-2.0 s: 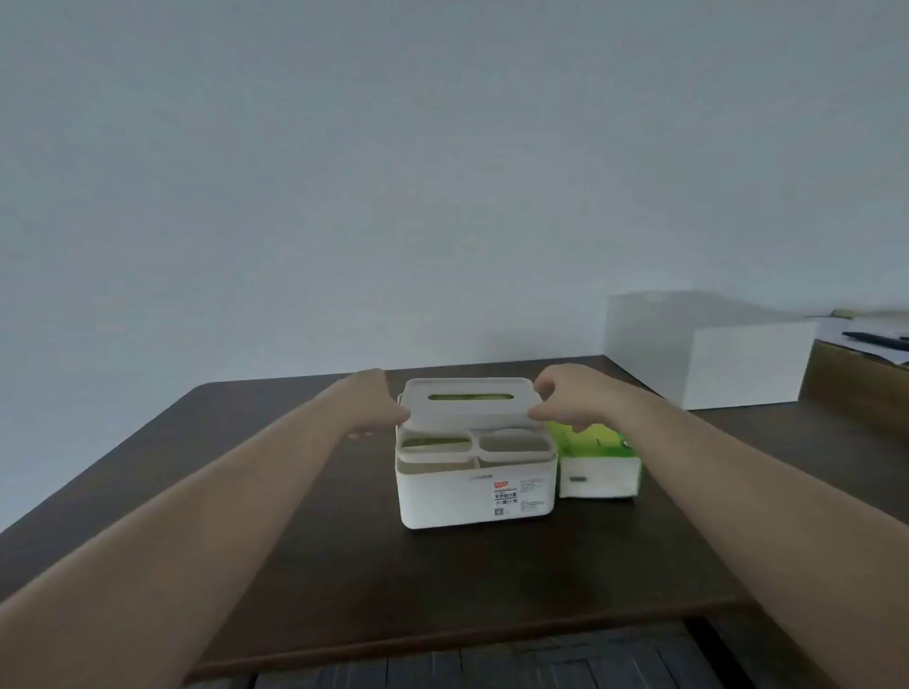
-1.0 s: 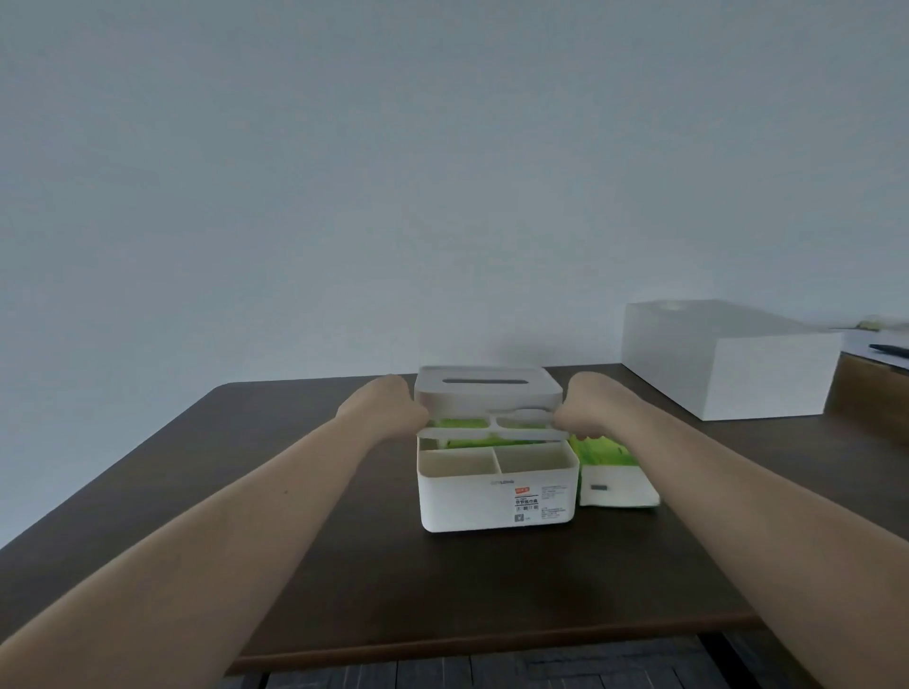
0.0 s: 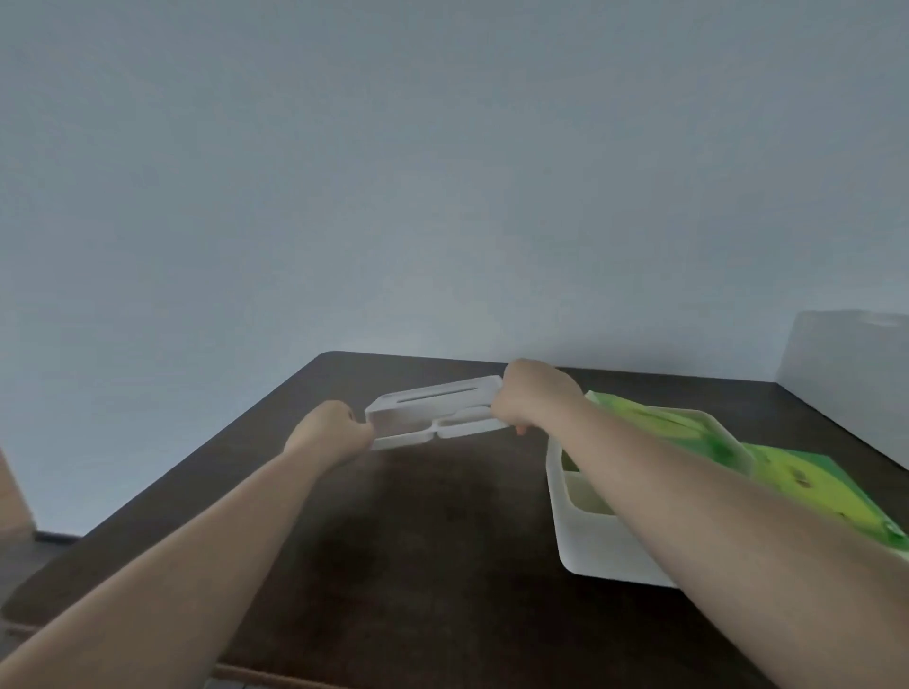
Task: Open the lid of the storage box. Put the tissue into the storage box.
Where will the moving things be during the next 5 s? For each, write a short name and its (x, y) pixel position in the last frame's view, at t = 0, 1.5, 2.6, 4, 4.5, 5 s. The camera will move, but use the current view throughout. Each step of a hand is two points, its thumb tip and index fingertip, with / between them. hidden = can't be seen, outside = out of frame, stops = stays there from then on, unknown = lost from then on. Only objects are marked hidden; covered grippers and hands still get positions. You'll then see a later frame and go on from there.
white slotted box lid: (436, 409) (445, 442) stops
green tissue pack: (665, 429) (665, 429) (637, 384) (583, 390) stops
green tissue pack: (821, 492) (821, 492) (835, 471) (677, 444) (672, 451) (672, 451)
left hand: (358, 428)/(347, 443) (549, 383)/(539, 402) (574, 330)/(573, 354) (528, 398)/(532, 405) (405, 403)/(409, 407) (352, 446)/(333, 439)
right hand: (521, 412)/(519, 413) (672, 362)/(682, 386) (776, 448)/(799, 387) (649, 460)/(602, 404) (559, 393)/(550, 379) (476, 429)/(460, 412)

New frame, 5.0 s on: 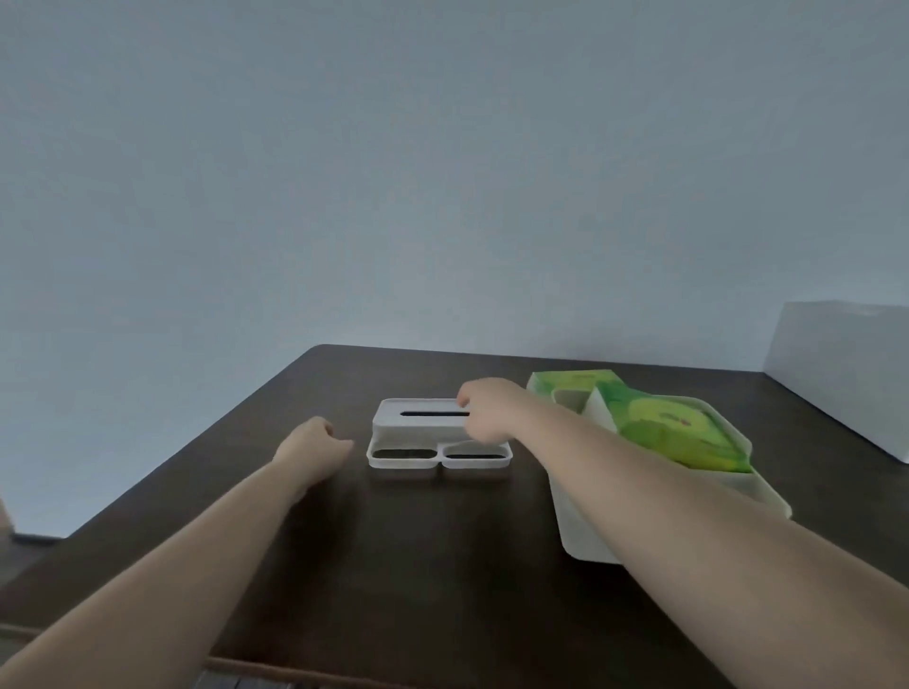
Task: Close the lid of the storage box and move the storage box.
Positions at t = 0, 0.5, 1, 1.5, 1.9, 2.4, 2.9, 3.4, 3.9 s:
white slotted box lid: (439, 430) (434, 433) (449, 379) (582, 372) (632, 409) (625, 428) (617, 432) (611, 433) (611, 435)
left hand: (351, 439)/(330, 432) (369, 412)/(377, 436) (391, 368)/(403, 386) (518, 361)/(533, 378) (582, 390)/(584, 394) (576, 410)/(558, 402) (571, 392)/(559, 381) (558, 404)/(561, 376) (564, 397)/(564, 407)
right hand: (478, 419)/(460, 402) (477, 424)/(480, 424) (511, 372)/(509, 388) (687, 380)/(695, 393) (752, 437)/(744, 444) (741, 446)/(763, 460) (712, 398)/(699, 417) (717, 411)/(695, 416) (686, 397)/(686, 420)

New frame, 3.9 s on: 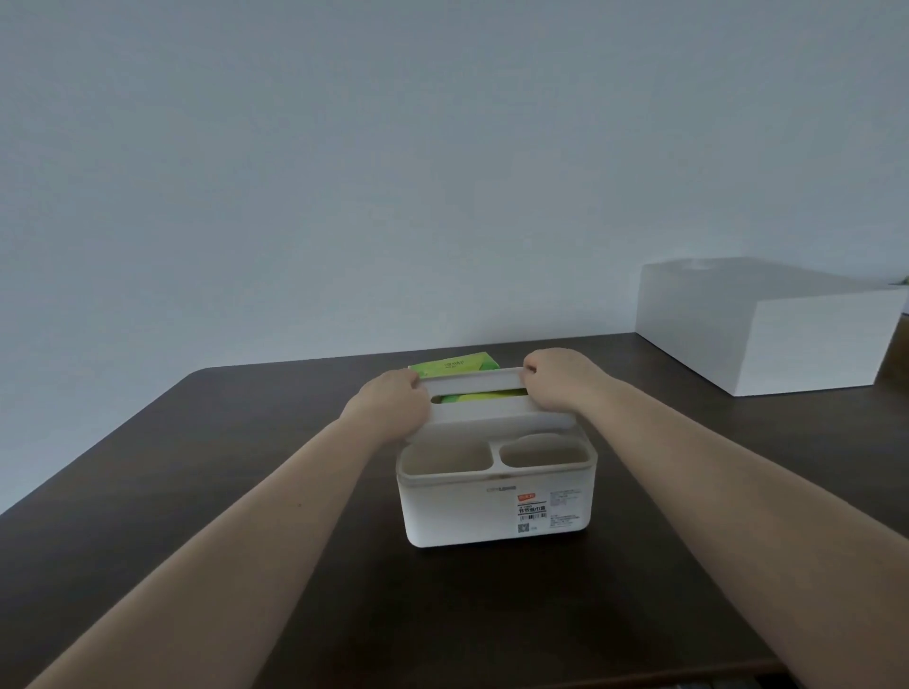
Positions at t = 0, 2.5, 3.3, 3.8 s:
white slotted box lid: (486, 415) (613, 336) (616, 307) (623, 303)
white storage box with label: (496, 492) (608, 385) (613, 347) (626, 341)
left hand: (412, 388)/(420, 397) (562, 373)/(560, 370) (567, 333)/(568, 338) (584, 309)/(585, 328)
right hand: (527, 369)/(530, 390) (680, 367)/(667, 369) (654, 315)/(660, 324) (676, 352)/(668, 348)

